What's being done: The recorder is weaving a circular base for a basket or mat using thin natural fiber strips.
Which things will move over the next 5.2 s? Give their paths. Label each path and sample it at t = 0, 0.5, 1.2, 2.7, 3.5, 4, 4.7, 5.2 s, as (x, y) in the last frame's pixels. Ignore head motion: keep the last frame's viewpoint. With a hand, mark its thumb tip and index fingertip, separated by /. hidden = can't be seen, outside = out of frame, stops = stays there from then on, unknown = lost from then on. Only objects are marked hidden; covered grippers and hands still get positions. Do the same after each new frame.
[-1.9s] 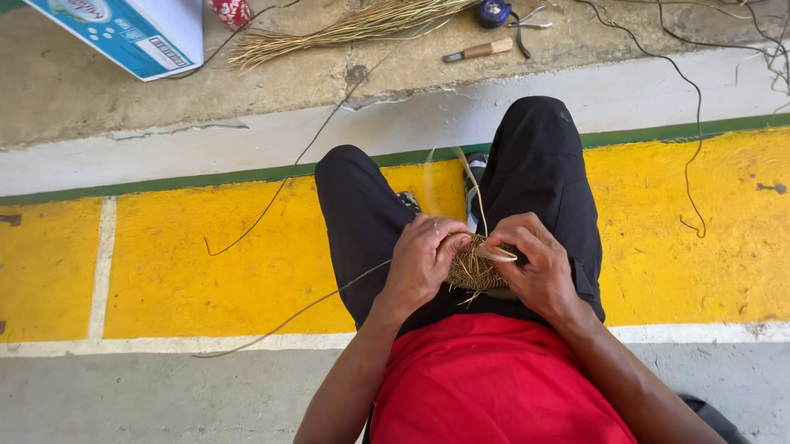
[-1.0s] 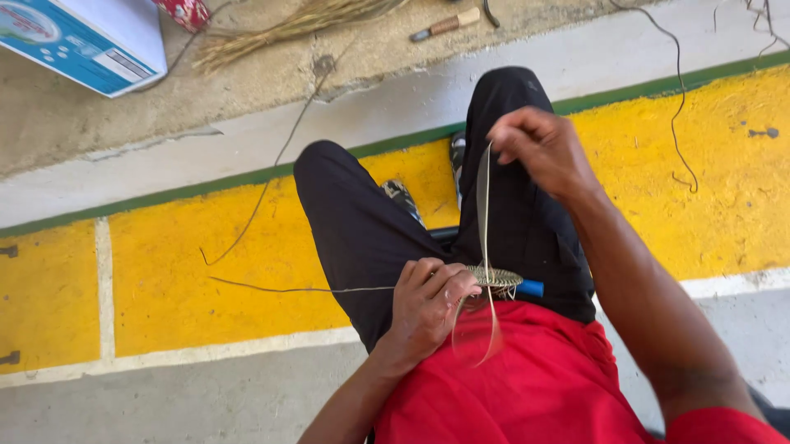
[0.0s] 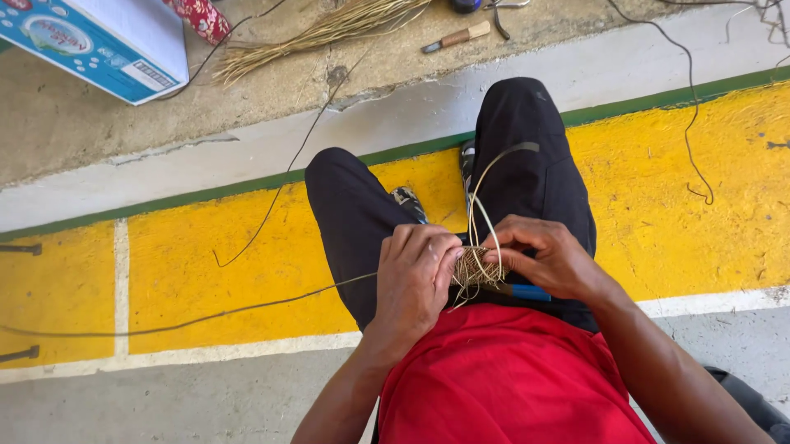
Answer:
round woven fiber base: (475, 266) (474, 265) (479, 260) (479, 255) (481, 264) (469, 253) (477, 254) (468, 251)
pale thin fiber strip: (479, 210) (471, 209) (474, 207) (462, 185) (473, 187) (475, 190) (536, 209) (567, 244)
left hand: (462, 254)/(460, 243) (463, 248)/(464, 243) (464, 241)/(469, 233) (464, 234)/(473, 223) (466, 230)/(474, 221) (454, 222)/(464, 219) (451, 210)/(466, 219) (432, 204)/(455, 215)
right hand: (490, 259)/(487, 250) (488, 256)/(484, 248) (482, 222)/(505, 232) (464, 121)/(454, 119) (470, 137)/(481, 147) (504, 226)/(492, 213) (632, 215)/(623, 194) (626, 279)/(609, 281)

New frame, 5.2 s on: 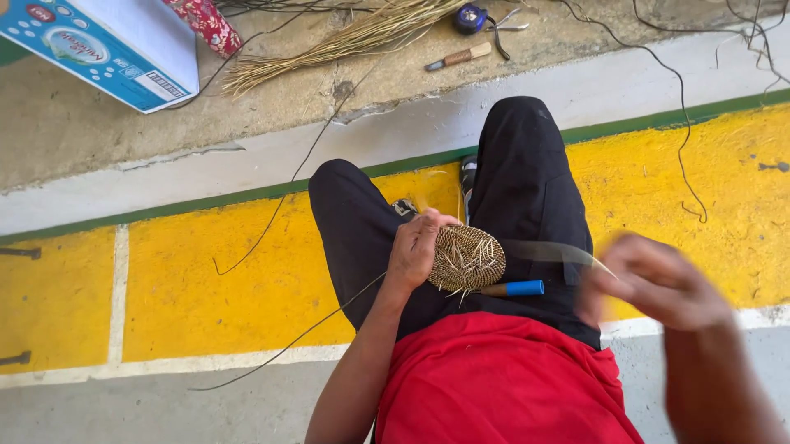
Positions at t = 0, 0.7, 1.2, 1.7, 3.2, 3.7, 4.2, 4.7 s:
round woven fiber base: (467, 258) (468, 257) (470, 258) (468, 266) (468, 285) (461, 283) stops
pale thin fiber strip: (562, 253) (497, 234) (507, 240) (476, 216) (485, 250) (485, 254) (481, 248) (485, 243)
left hand: (435, 209)/(456, 223) (424, 219)/(463, 222) (425, 223)/(466, 224) (394, 225)/(432, 214) (439, 284)/(435, 271) (421, 262)/(421, 256) (422, 249)/(422, 243) (426, 249)/(429, 243)
right hand: (616, 288)/(600, 290) (479, 228)/(481, 219) (480, 232)/(485, 224) (484, 251)/(484, 240) (489, 282)/(482, 272) (491, 278)/(478, 271) (490, 272)/(477, 264) (490, 271)/(470, 258)

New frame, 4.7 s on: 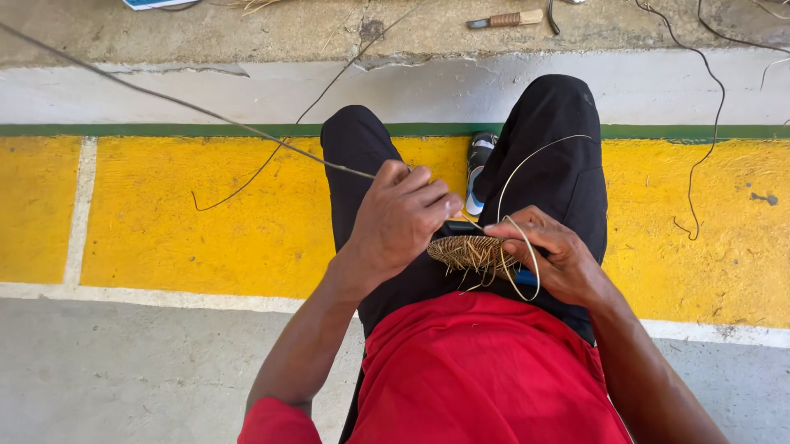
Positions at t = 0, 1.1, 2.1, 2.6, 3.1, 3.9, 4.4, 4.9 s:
round woven fiber base: (472, 253) (477, 266) (486, 241) (492, 237) stops
pale thin fiber strip: (506, 217) (491, 256) (492, 192) (492, 183) (501, 216) (559, 224) (506, 109) (615, 219)
left hand: (451, 213)/(455, 208) (465, 288)/(453, 271) (480, 217)/(483, 212) (485, 213)/(484, 211) (479, 214)/(496, 208) (479, 214)/(492, 206) (488, 212)/(499, 206) (491, 196)/(496, 193)
right hand: (506, 247)/(488, 230) (508, 286)/(501, 277) (508, 229)/(504, 215) (501, 170)/(527, 190) (511, 210)/(517, 213) (501, 197)/(498, 193) (523, 18)/(536, 58) (663, 196)/(646, 203)

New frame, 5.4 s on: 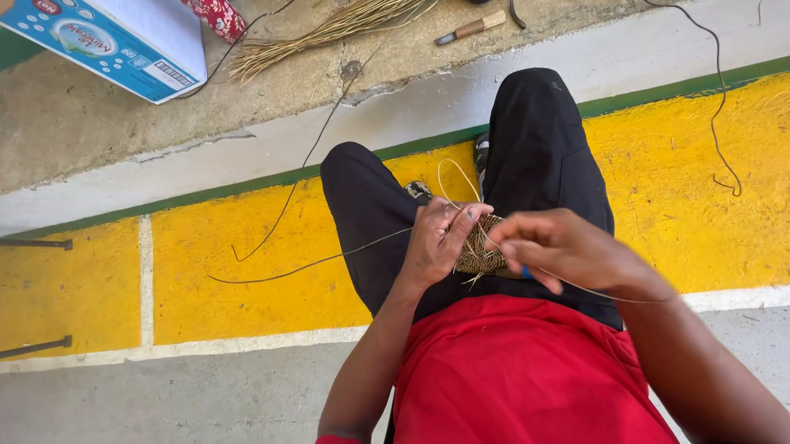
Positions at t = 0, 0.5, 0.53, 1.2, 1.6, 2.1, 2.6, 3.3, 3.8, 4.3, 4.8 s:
round woven fiber base: (480, 245) (482, 245) (482, 245) (482, 250) (482, 255) (482, 254) (482, 256) (485, 261) (474, 238) (479, 238) (482, 242)
pale thin fiber strip: (500, 247) (508, 160) (513, 155) (508, 161) (532, 157) (527, 158) (525, 163) (515, 173) (519, 168) (505, 182) (508, 183)
left hand: (475, 209)/(486, 206) (463, 208)/(466, 207) (463, 211)/(466, 208) (473, 220)/(474, 216) (471, 228)/(474, 226) (471, 228)/(474, 224) (474, 230)/(475, 226) (474, 235)/(473, 232) (462, 222)/(456, 215) (473, 234)/(462, 226) (481, 241)/(471, 233)
right hand: (510, 249)/(495, 249) (498, 231)/(498, 223) (497, 229)/(498, 221) (489, 233)/(492, 221) (492, 243)/(497, 231) (485, 239)/(492, 230) (490, 244)/(493, 232) (491, 251)/(496, 240) (540, 301)/(520, 267) (529, 267)/(513, 239) (510, 273)/(504, 246)

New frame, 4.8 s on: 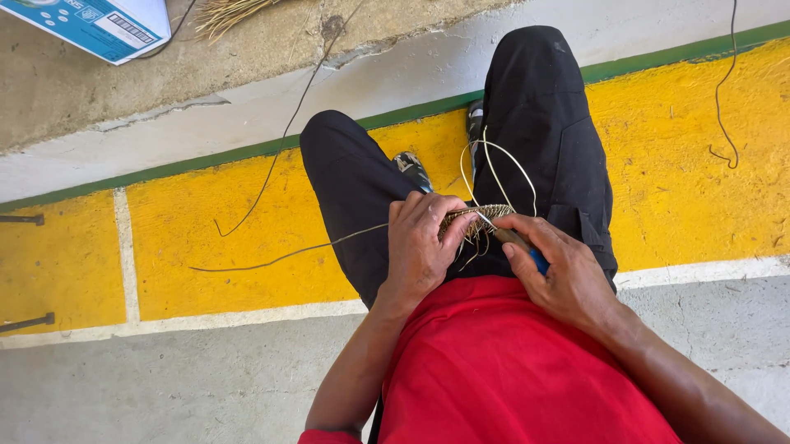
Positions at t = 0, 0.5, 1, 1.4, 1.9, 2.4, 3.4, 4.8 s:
pale thin fiber strip: (506, 153) (511, 143) (501, 160) (510, 158) (512, 156) (509, 170) (528, 127) (544, 146)
right hand: (506, 250)/(500, 221) (507, 247)/(493, 208) (498, 249)/(485, 220) (503, 253)/(491, 221) (503, 252)/(491, 219) (499, 257)/(486, 224) (511, 242)/(499, 203) (512, 247)/(500, 211)

